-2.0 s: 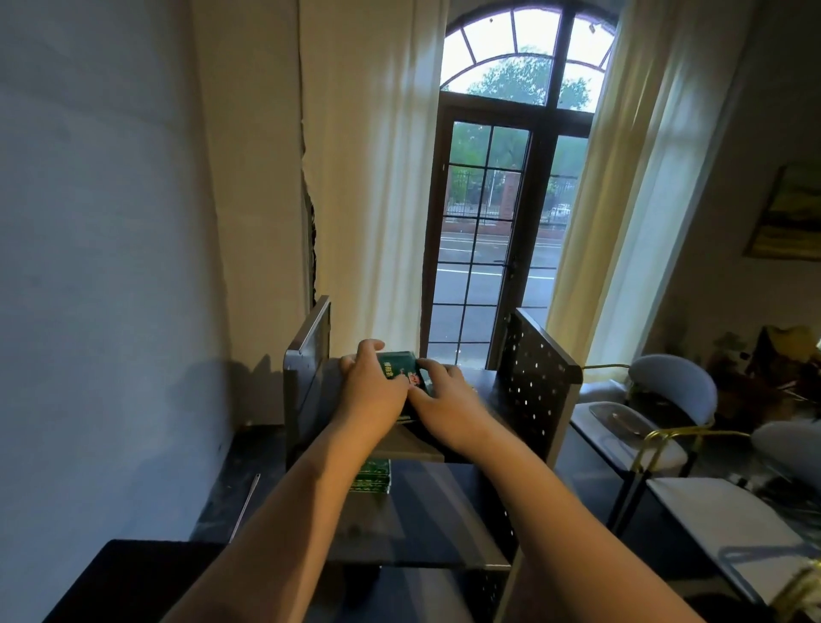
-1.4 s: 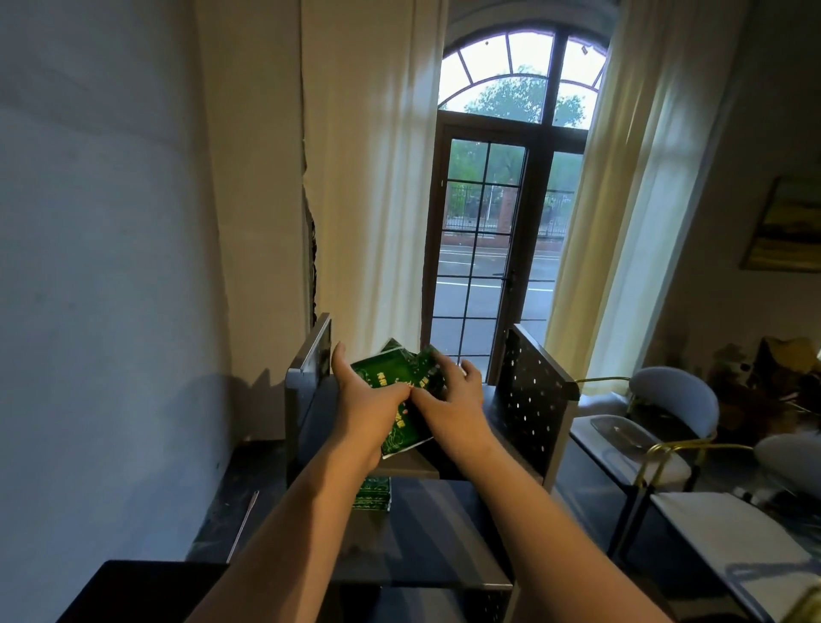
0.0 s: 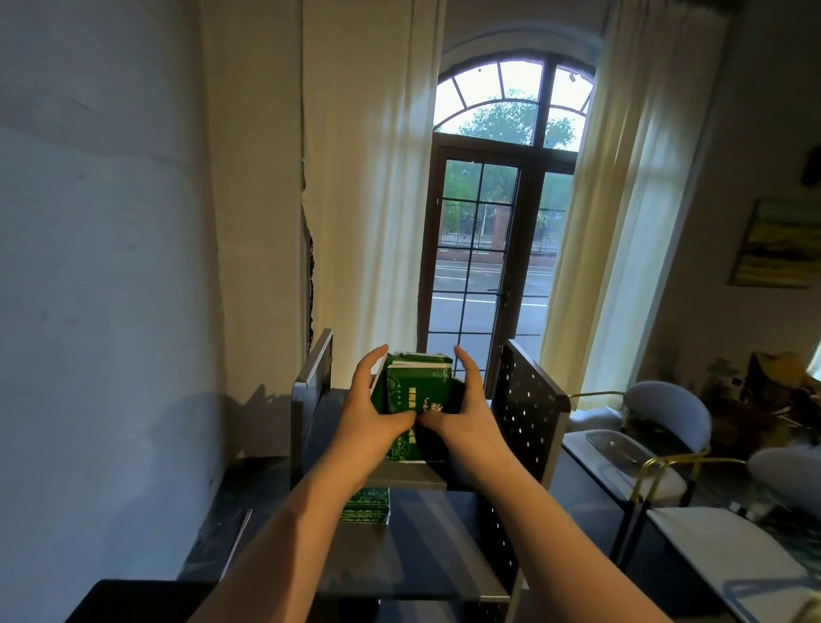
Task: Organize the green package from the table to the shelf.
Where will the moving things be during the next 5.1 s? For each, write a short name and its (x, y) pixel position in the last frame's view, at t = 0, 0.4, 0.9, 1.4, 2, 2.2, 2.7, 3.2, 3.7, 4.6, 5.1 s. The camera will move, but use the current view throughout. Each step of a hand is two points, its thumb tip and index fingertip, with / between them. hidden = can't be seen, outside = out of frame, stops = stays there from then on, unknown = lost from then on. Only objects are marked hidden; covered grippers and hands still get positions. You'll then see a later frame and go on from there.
stack of green packets: (416, 401) (415, 398) (417, 400) (409, 398) (412, 413) (413, 415) (409, 408) (405, 415) (392, 404) (361, 388) (362, 390)
left hand: (415, 414)/(391, 344) (412, 433)/(370, 350) (414, 418)/(362, 333) (419, 435)/(390, 346) (411, 440)/(412, 378) (406, 429)/(409, 374) (396, 400)/(387, 359) (393, 392)/(375, 386) (382, 421)/(396, 384) (368, 416)/(360, 375) (371, 432)/(379, 374)
right hand: (419, 422)/(446, 347) (404, 442)/(422, 393) (404, 451)/(420, 409) (430, 442)/(431, 393) (425, 443)/(415, 375) (425, 436)/(419, 379) (431, 408)/(433, 367) (412, 407)/(438, 378) (414, 431)/(406, 393) (381, 423)/(378, 373) (389, 433)/(391, 378)

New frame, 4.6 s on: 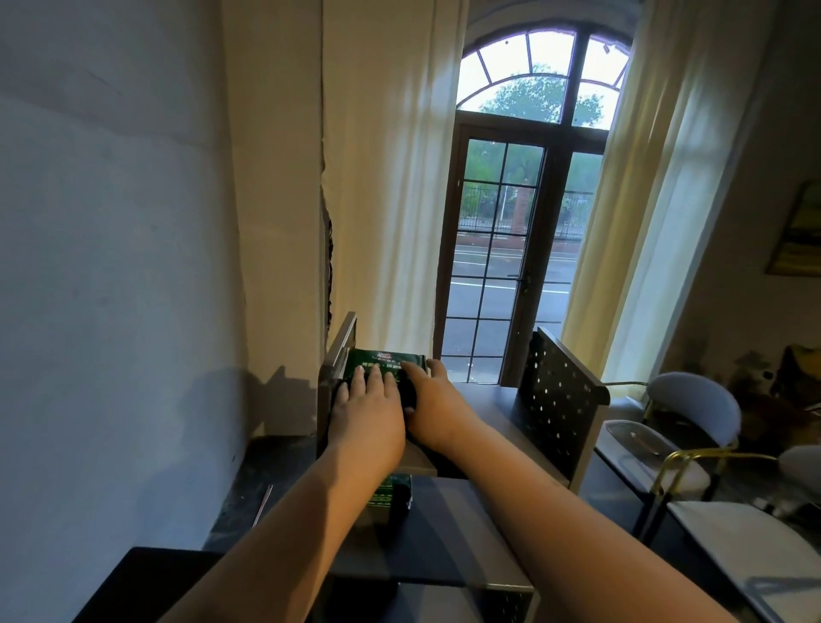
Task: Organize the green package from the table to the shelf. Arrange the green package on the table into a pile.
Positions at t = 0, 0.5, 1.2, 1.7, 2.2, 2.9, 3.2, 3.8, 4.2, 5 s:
left hand: (393, 402)/(385, 360) (398, 418)/(406, 359) (444, 463)/(443, 399) outside/(451, 573) outside/(448, 618) outside outside outside outside outside
right hand: (406, 409)/(403, 358) (416, 420)/(417, 364) (465, 478)/(467, 404) outside/(479, 573) outside outside outside outside outside outside

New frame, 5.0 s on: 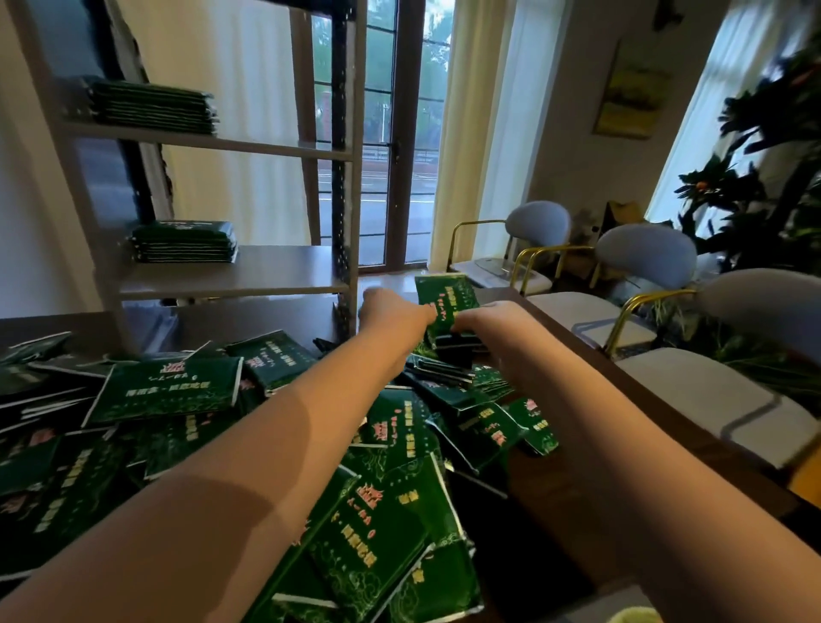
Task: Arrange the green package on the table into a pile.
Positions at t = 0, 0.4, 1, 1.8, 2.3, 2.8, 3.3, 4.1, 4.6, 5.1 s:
stack of green packets: (446, 306) (438, 337) (461, 370) (447, 322) (487, 349) (504, 379) (450, 345) (377, 372) (375, 386) (508, 383)
left hand: (437, 308)/(402, 300) (435, 336)/(422, 342) (454, 356)/(445, 373) (457, 322)/(439, 324) (493, 355)/(488, 362) (502, 404)/(500, 396) (455, 353)/(434, 329) (370, 416)/(332, 321) (353, 430)/(348, 355) (516, 397)/(470, 357)
right hand: (448, 330)/(454, 327) (445, 350)/(447, 355) (452, 351)/(459, 365) (457, 326)/(470, 320) (482, 360)/(481, 375) (508, 391)/(506, 427) (458, 356)/(484, 319) (389, 418)/(391, 359) (384, 425)/(398, 368) (540, 396)/(526, 375)

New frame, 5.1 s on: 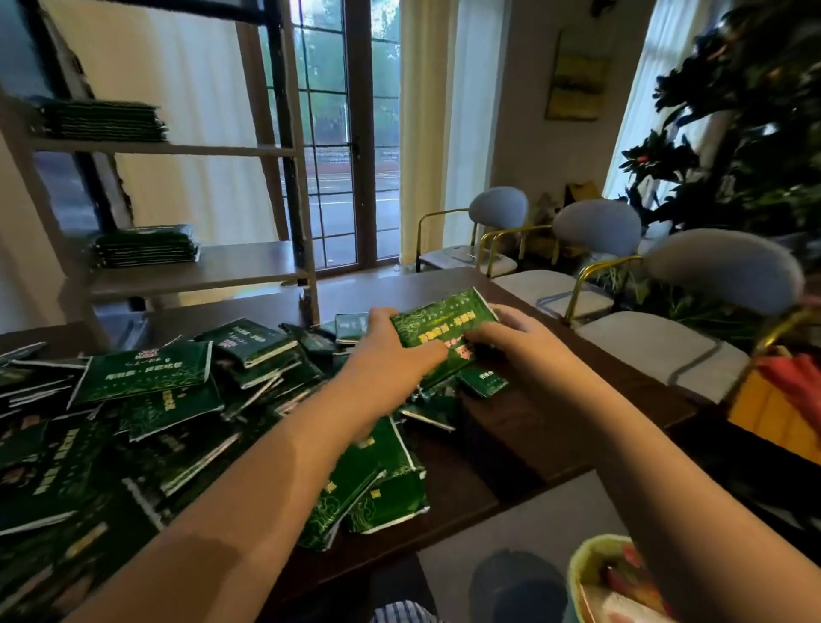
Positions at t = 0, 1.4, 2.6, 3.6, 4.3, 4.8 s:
stack of green packets: (444, 331) (597, 374) stops
stack of green packets: hidden (447, 338) (441, 329) (450, 290) (487, 322) (482, 320)
left hand: (447, 339)/(410, 314) (602, 401)/(560, 353) (434, 335)/(409, 327) (431, 301)/(422, 273) (471, 344)/(470, 355) (470, 339)/(469, 341)
right hand: (469, 338)/(459, 324) (636, 355)/(670, 355) (447, 329)/(454, 336) (437, 308)/(464, 278) (480, 339)/(499, 342) (476, 328)/(489, 340)

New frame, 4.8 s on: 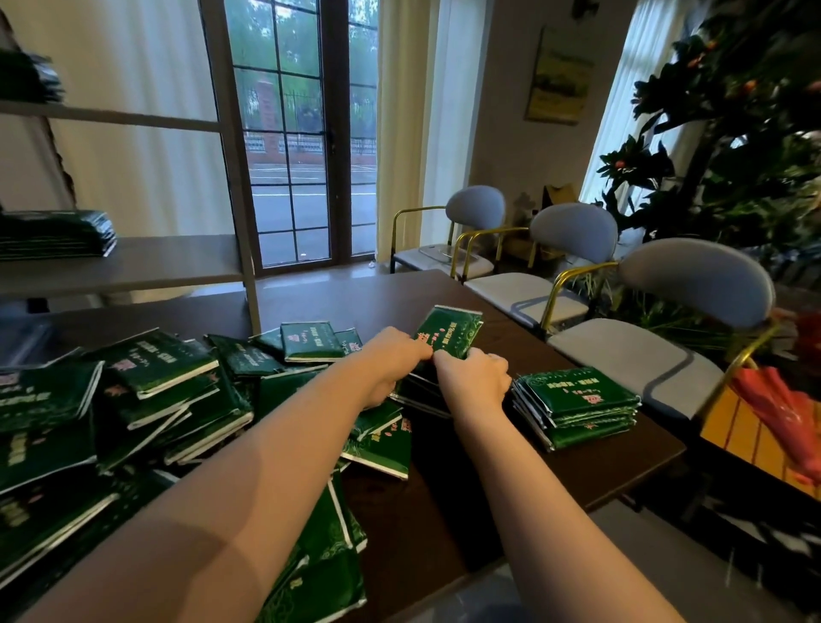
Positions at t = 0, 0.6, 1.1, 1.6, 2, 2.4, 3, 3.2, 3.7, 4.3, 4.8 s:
stack of green packets: (446, 337) (374, 353) (308, 380) (300, 340) (325, 329) (332, 362) (325, 332) (339, 323) (398, 341) (471, 400) (483, 472)
left hand: (431, 359)/(430, 361) (355, 345)/(343, 353) (258, 397)/(266, 397) (285, 381)/(264, 333) (319, 357)/(312, 343) (333, 368)/(324, 356) (341, 345)/(328, 341) (350, 358)/(343, 335) (380, 369)/(336, 310) (467, 437)/(423, 370) (488, 525)/(447, 416)
right hand: (438, 347)/(455, 359) (372, 363)/(384, 367) (310, 395)/(323, 400) (292, 378)/(299, 368) (320, 348)/(329, 347) (336, 375)/(346, 379) (331, 342)/(334, 345) (339, 342)/(328, 333) (419, 374)/(418, 329) (483, 402)/(492, 363) (545, 408)/(515, 413)

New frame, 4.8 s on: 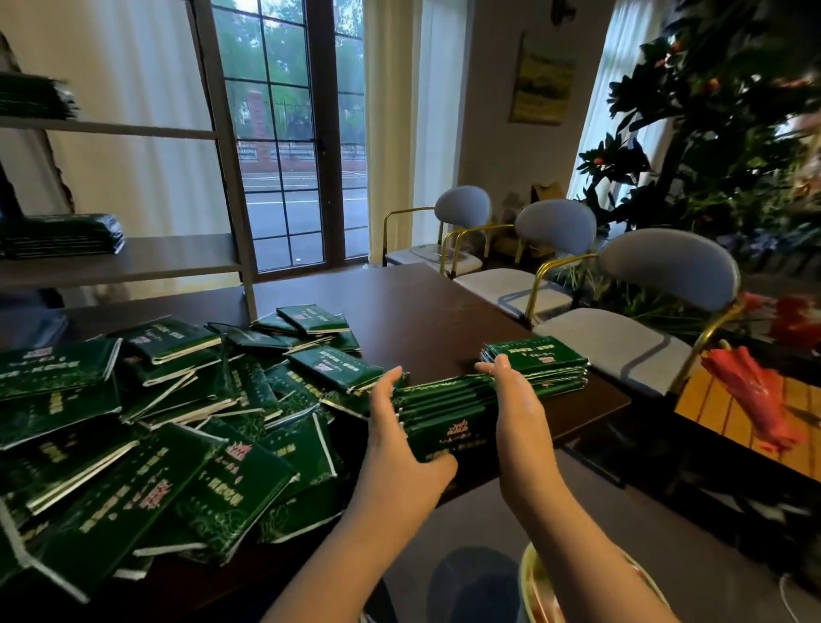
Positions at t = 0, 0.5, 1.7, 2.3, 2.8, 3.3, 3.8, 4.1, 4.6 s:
stack of green packets: (445, 414) (433, 409) (444, 404) (448, 399) (452, 392) (439, 398) stops
small bunch of green packets: (128, 504) (128, 504) (128, 504) (128, 504) (128, 504) (128, 504) (130, 490) (157, 466) (169, 431)
left hand: (449, 456)/(412, 365) (419, 441)/(390, 373) (421, 418)/(397, 388) (431, 447)/(414, 387) (437, 441)/(423, 376) (192, 485)/(166, 419) (169, 509)/(128, 457) (167, 497)/(158, 444) (168, 475)/(133, 419)
right hand: (495, 359)/(473, 367) (451, 446)/(444, 365) (488, 399)/(492, 395) (475, 432)/(485, 381) (485, 433)/(494, 377) (261, 463)/(304, 419) (214, 479)/(270, 433) (175, 467)/(238, 432) (180, 457)/(211, 408)

